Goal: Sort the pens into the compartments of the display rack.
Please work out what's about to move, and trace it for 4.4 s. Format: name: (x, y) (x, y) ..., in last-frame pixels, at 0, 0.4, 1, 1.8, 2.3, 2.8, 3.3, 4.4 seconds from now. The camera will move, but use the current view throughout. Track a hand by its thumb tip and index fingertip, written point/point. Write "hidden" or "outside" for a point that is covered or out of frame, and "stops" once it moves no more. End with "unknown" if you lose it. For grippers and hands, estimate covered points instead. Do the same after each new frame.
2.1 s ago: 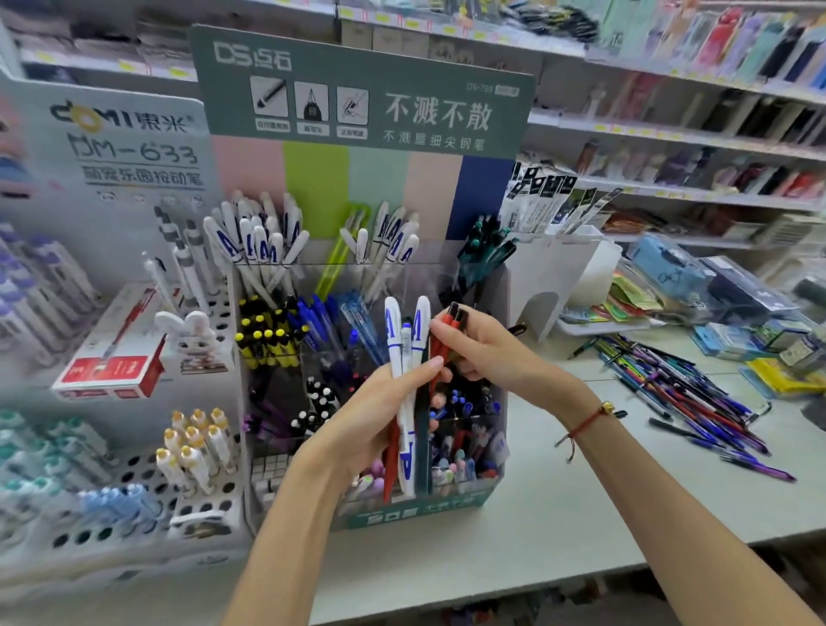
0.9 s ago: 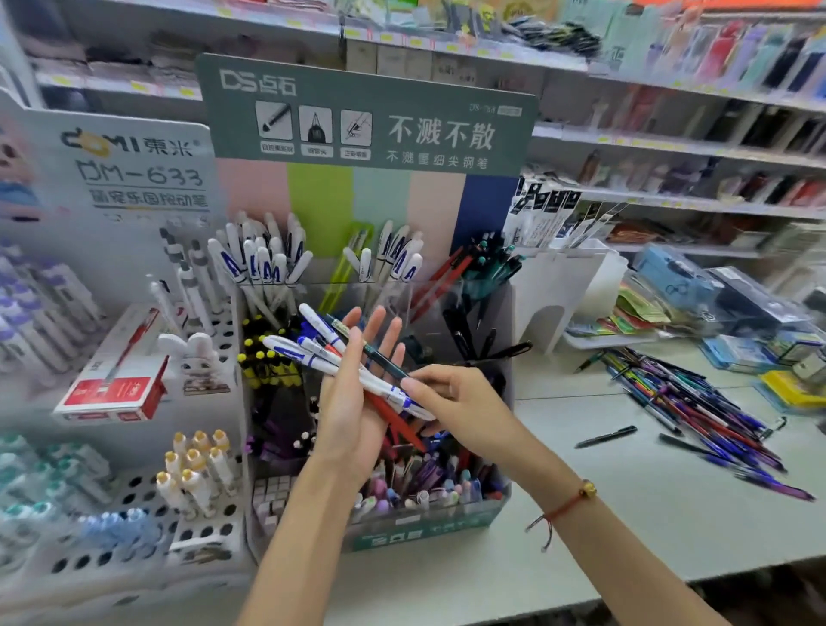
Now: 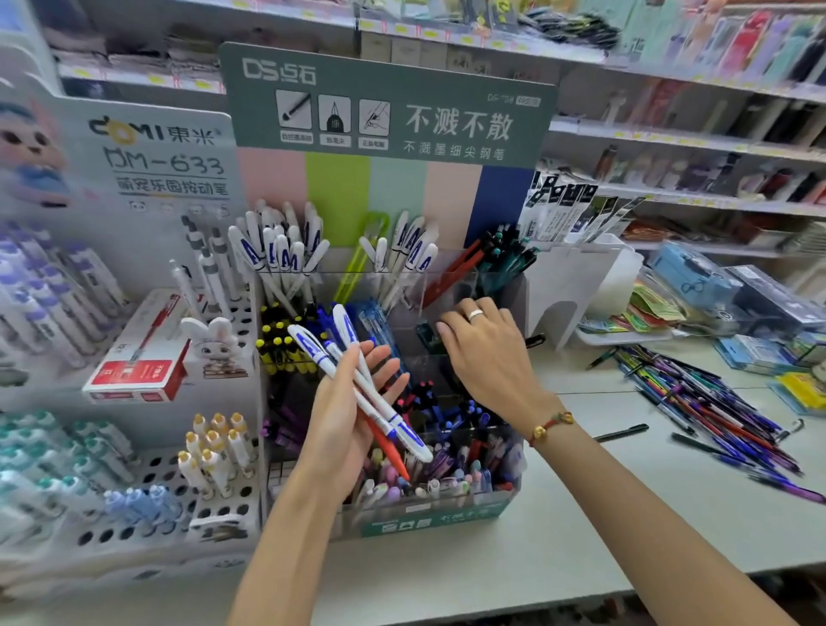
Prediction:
pair of white pens with blue clips: (368, 394) (383, 391) (434, 349) (420, 375) (437, 302) (452, 214) (406, 242) (404, 258)
white pen with blue clip: (359, 361) (345, 371) (339, 349) (351, 333) (358, 323) (329, 330) (331, 348) (485, 199)
red pen with black tip: (383, 441) (403, 436) (380, 424) (374, 450) (406, 386) (346, 393) (341, 389) (362, 368)
left hand: (360, 343)/(383, 342) (370, 341)/(384, 324) (357, 320)/(382, 314) (426, 341)/(446, 354) (377, 292)/(407, 287) (337, 292)/(368, 318) (341, 312)/(360, 322) (369, 316)/(379, 303)
right hand: (446, 322)/(449, 327) (403, 404)/(391, 408) (501, 355)/(491, 343) (445, 303)/(452, 314) (448, 290)/(444, 290) (456, 169)/(478, 190) (396, 206)/(408, 219) (509, 184)/(536, 165)

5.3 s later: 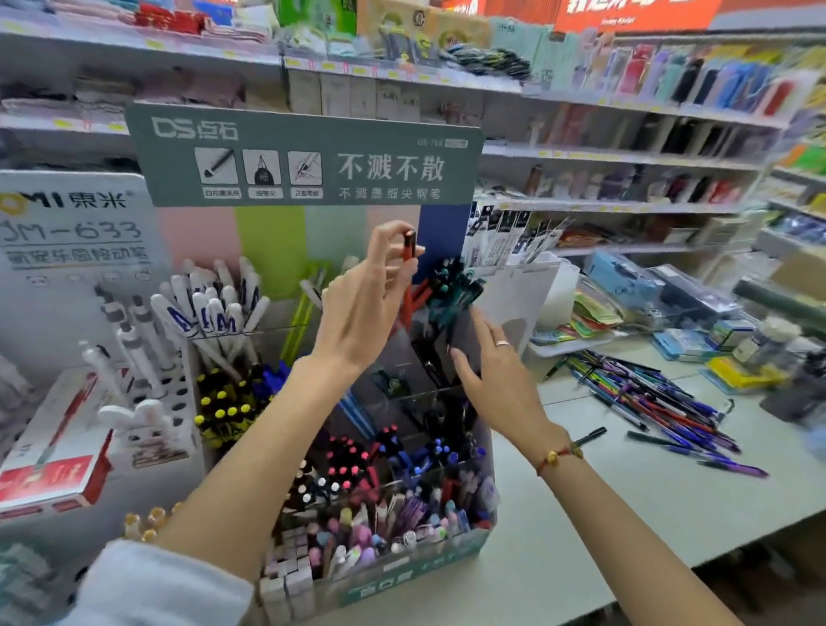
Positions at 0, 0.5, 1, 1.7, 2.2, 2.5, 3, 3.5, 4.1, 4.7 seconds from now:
red pen with black tip: (408, 278) (418, 296) (408, 312) hidden hidden hidden hidden hidden hidden hidden
black pen: (587, 438) (587, 438) (587, 438) (599, 370) (591, 371) (587, 374) (563, 381) (594, 377) hidden hidden
pink pen with grey barrel: hidden hidden hidden (624, 387) (624, 387) (624, 387) (624, 387) (624, 387) (624, 387) (568, 411)
dark teal pen: hidden hidden hidden (632, 398) (632, 398) (632, 398) (632, 398) (632, 398) (603, 405) (575, 412)
left hand: (417, 256)/(406, 222) (417, 308)/(423, 272) (596, 383)/(598, 375) (582, 381)/(577, 381) (595, 374)/(555, 361) (585, 379)/(566, 375) (560, 392)/(556, 392) (587, 382)/(588, 386) (628, 442)/(604, 393) (593, 412)/(589, 400)
right hand: (453, 345)/(472, 300) (452, 364)/(467, 320) (616, 435)/(609, 434) (652, 442)/(642, 422) (628, 419)/(641, 392) (631, 417)/(628, 405) (627, 439)/(602, 413) (639, 442)/(637, 402) (649, 438)/(646, 418) (638, 422)/(632, 410)

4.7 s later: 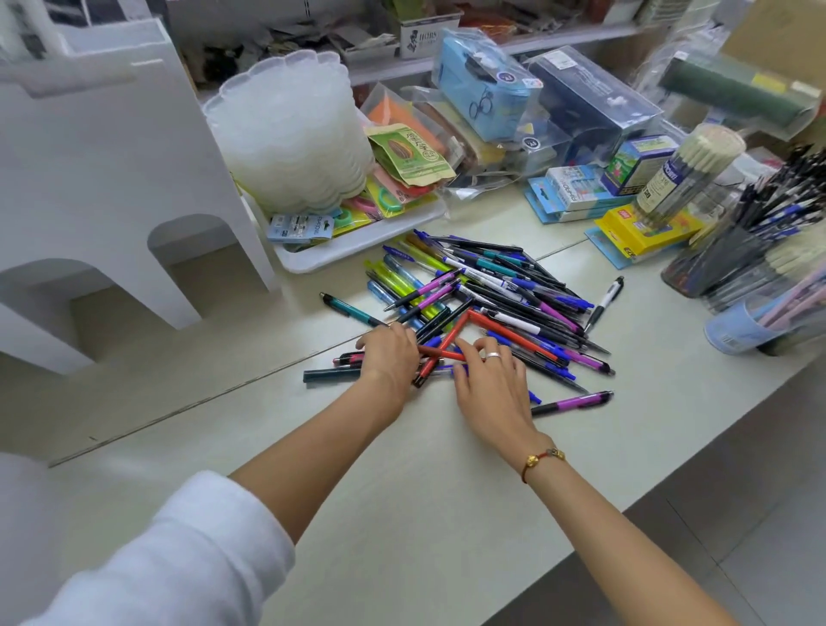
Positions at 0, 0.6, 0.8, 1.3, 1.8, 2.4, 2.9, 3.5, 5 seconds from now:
white pen with black grip: (409, 338) (395, 335) (390, 334) (350, 364) (304, 375) hidden hidden hidden hidden
pink pen with grey barrel: (355, 358) (347, 385) (344, 396) (333, 430) (317, 472) outside hidden hidden hidden
pair of blue pens: (428, 375) (428, 371) (413, 360) (330, 337) (205, 377) hidden hidden hidden hidden
dark teal pen: (338, 376) (315, 364) (294, 377) (311, 434) (267, 522) hidden hidden hidden hidden
left hand: (395, 351)/(395, 329) (380, 357)/(389, 332) (365, 365)/(368, 349) (364, 376)/(365, 385) (333, 388)/(346, 384) unknown
right hand: (460, 359)/(460, 335) (485, 361)/(465, 329) (501, 368)/(496, 338) (457, 351)/(479, 317) (311, 338)/(293, 351) unknown

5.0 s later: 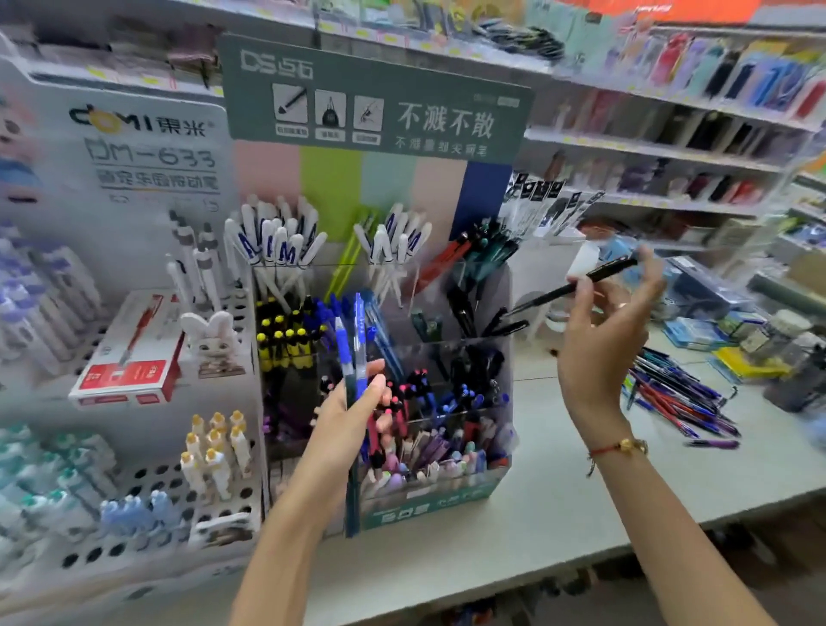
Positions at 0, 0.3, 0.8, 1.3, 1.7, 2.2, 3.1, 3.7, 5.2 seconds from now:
black pen: (572, 287) (505, 305) (494, 331) (494, 331) hidden hidden hidden hidden hidden
pink pen with grey barrel: (368, 432) (403, 406) (403, 401) (458, 377) (424, 386) hidden hidden hidden hidden
pair of blue pens: (351, 351) (383, 359) (364, 363) (315, 376) (280, 395) (335, 414) (415, 414) (398, 401) (375, 310)
dark teal pen: (352, 478) (393, 476) (394, 452) (338, 497) (315, 513) (350, 512) (387, 489) (409, 476) (289, 409)
left hand: (387, 375)/(394, 362) (412, 372)/(415, 392) (394, 362)/(409, 354) (344, 388)/(352, 373) (300, 401)/(327, 394) (349, 409)/(371, 391) (423, 400)/(447, 410) (398, 381)/(422, 374) (261, 383)/(291, 388)
right hand: (583, 274)/(630, 248) (514, 294)/(530, 266) (430, 380)/(431, 407) (490, 394)/(490, 380) (433, 373)/(418, 369) (416, 395)/(418, 375) (427, 353)/(426, 360) (421, 430)/(422, 423) (375, 308)/(362, 295)

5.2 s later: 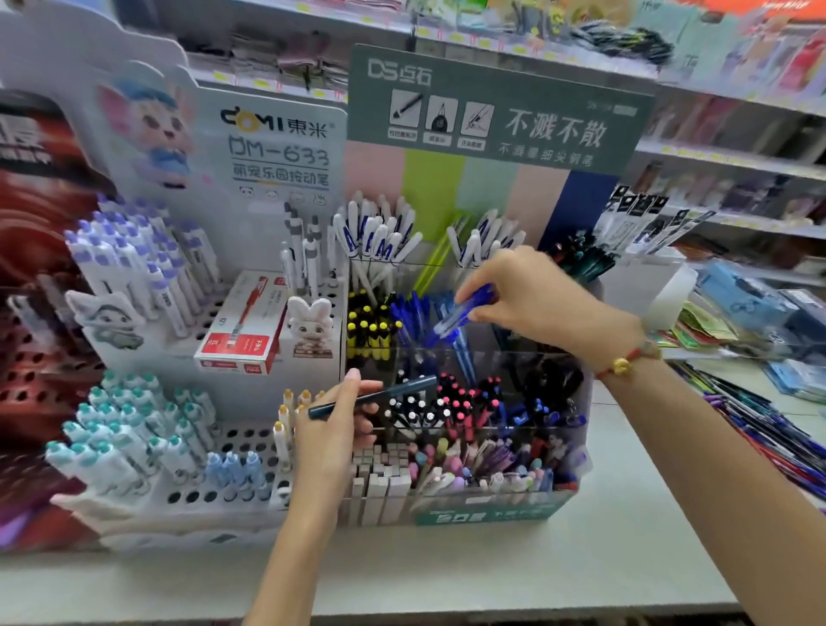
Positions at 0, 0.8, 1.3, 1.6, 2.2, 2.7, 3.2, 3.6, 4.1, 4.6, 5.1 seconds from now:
pair of blue pens: (462, 312) (425, 321) hidden hidden hidden hidden hidden hidden hidden hidden hidden
dark teal pen: (374, 396) (388, 335) (636, 313) (590, 283) (522, 335) hidden hidden hidden hidden hidden hidden
pair of purple pens: hidden hidden hidden hidden hidden (699, 403) (699, 403) (699, 403) (705, 401) (684, 422) (673, 404)
bunch of lime and teal pens: hidden hidden hidden hidden hidden hidden (690, 397) (690, 397) (700, 417) (672, 429) (661, 437)
left hand: (351, 369)/(377, 377) (371, 379)/(367, 360) (486, 350)/(487, 303) (458, 372)/(462, 335) (465, 358)/(489, 318) (697, 455)/(696, 444) (660, 407)/(669, 388) (659, 408)/(660, 405) (704, 431)/(708, 387) (680, 435)/(674, 413) (678, 427)/(665, 420)
right hand: (462, 310)/(450, 296) (434, 332)/(435, 297) (662, 302)/(695, 283) (602, 271)/(634, 244) (572, 367)/(568, 323) (729, 494)/(717, 490) (769, 482)/(787, 461) (753, 464)/(751, 439) (757, 483)/(755, 456) (771, 477)/(758, 450) (750, 463)/(756, 437)

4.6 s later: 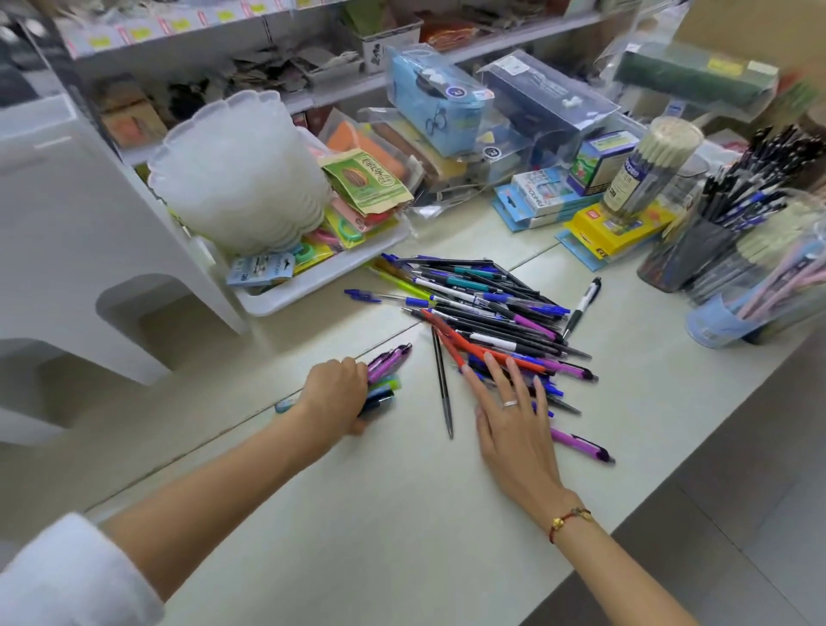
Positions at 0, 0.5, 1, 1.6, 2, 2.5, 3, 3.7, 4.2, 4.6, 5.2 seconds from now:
pair of purple pens: (385, 364) (342, 363) (292, 444) outside hidden hidden hidden hidden hidden hidden hidden
bunch of lime and teal pens: (361, 394) (322, 443) (275, 615) hidden hidden hidden hidden hidden hidden hidden hidden
light blue pen: hidden (274, 505) outside hidden hidden hidden hidden hidden hidden hidden hidden
left hand: (369, 402)/(361, 365) (342, 414)/(325, 406) (317, 509)/(329, 514) unknown
right hand: (486, 409)/(472, 367) (451, 412)/(451, 364) (282, 421)/(257, 441) outside unknown

